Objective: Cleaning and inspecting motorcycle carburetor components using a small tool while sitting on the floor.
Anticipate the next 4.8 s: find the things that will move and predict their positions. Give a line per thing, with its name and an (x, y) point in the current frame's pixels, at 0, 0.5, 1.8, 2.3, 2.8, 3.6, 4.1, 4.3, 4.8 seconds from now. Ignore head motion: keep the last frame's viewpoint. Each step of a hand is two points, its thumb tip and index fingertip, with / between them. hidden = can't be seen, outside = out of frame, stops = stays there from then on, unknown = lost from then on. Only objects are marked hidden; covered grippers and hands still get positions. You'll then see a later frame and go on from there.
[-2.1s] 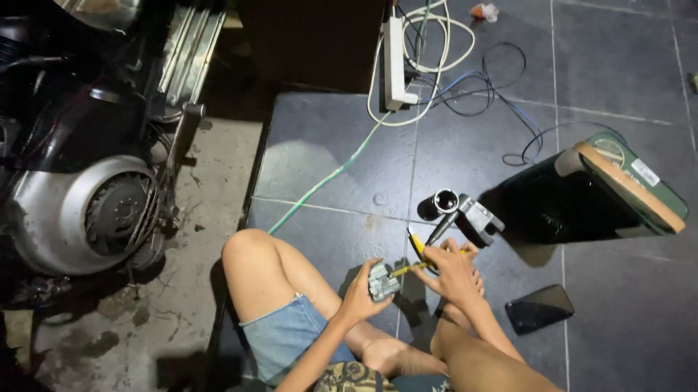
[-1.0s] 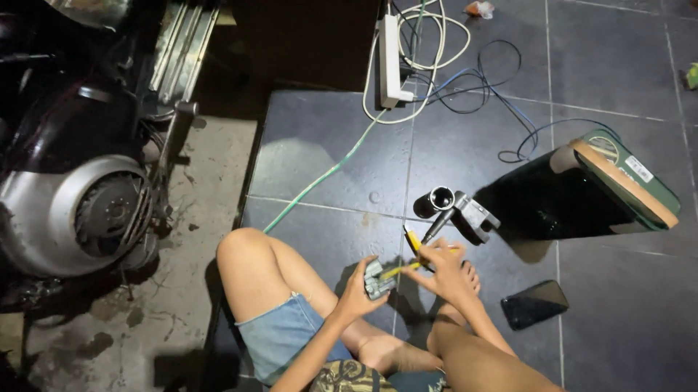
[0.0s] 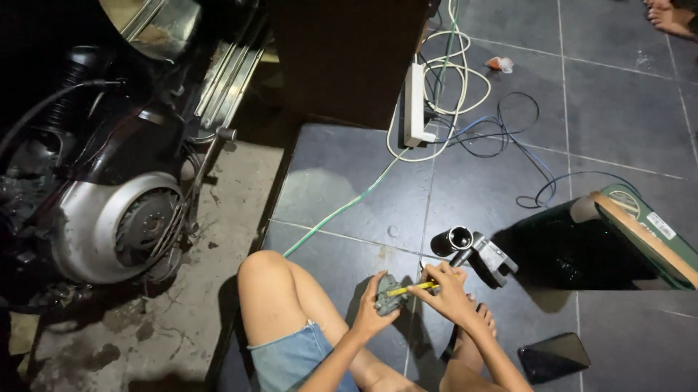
yellow toothbrush: (425, 285) (429, 290) (433, 287) (436, 283) stops
right hand: (410, 292)/(424, 286) (412, 294)/(427, 290) (416, 288)/(433, 285) (420, 283)/(438, 281) (425, 282)/(443, 279) (417, 285)/(437, 283) stops

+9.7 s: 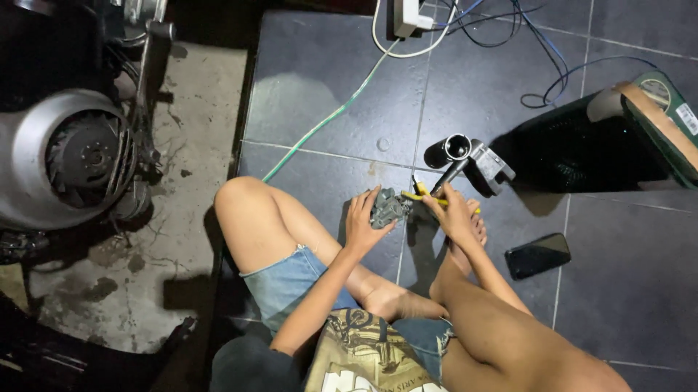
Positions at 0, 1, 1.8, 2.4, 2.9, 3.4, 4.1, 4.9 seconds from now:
right hand: (423, 200)/(439, 199) (413, 207)/(426, 205) (414, 212)/(428, 209) (419, 208)/(434, 207) (421, 209)/(438, 211) (421, 209)/(437, 209) (427, 205)/(445, 205) (434, 207)/(450, 204)

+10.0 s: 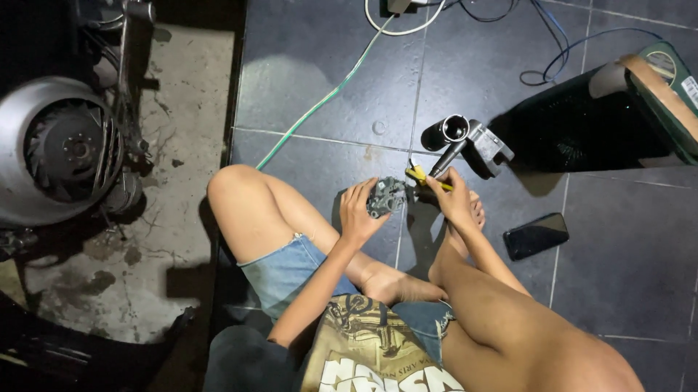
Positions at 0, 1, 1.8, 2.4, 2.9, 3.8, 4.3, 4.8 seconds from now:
yellow toothbrush: (441, 185) (434, 175) (454, 173) (446, 175) (449, 170) (410, 172) (405, 177) (420, 167)
left hand: (389, 212)/(378, 178) (385, 210)/(371, 181) (387, 213)/(372, 182) (388, 213)/(372, 183) (388, 212)/(371, 182) (387, 209)/(353, 167) stops
right hand: (427, 181)/(440, 183) (415, 175)/(428, 176) (436, 170)/(448, 170) (428, 175)/(440, 177) (429, 171)/(442, 171) (387, 181)/(403, 179) (384, 184)/(397, 180) (399, 168)/(412, 170)

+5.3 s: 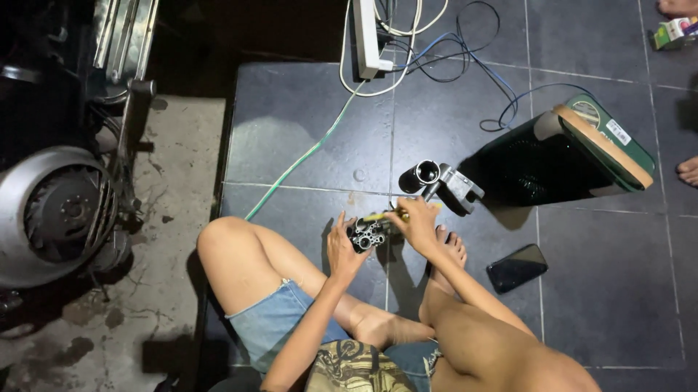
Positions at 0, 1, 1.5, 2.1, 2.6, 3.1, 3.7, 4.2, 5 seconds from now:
yellow toothbrush: (402, 212) (403, 219) (415, 210) (405, 219) (421, 212) (429, 211) (417, 218) (420, 218) (418, 224)
left hand: (373, 251)/(344, 212) (374, 249)/(356, 221) stops
right hand: (384, 215)/(398, 215) (385, 223)/(397, 220) (395, 212)/(408, 214) (385, 222)/(400, 221) (401, 215)/(412, 213) (410, 212)/(424, 210) (397, 223)/(410, 222) (402, 221)/(415, 220) (399, 229)/(412, 226)

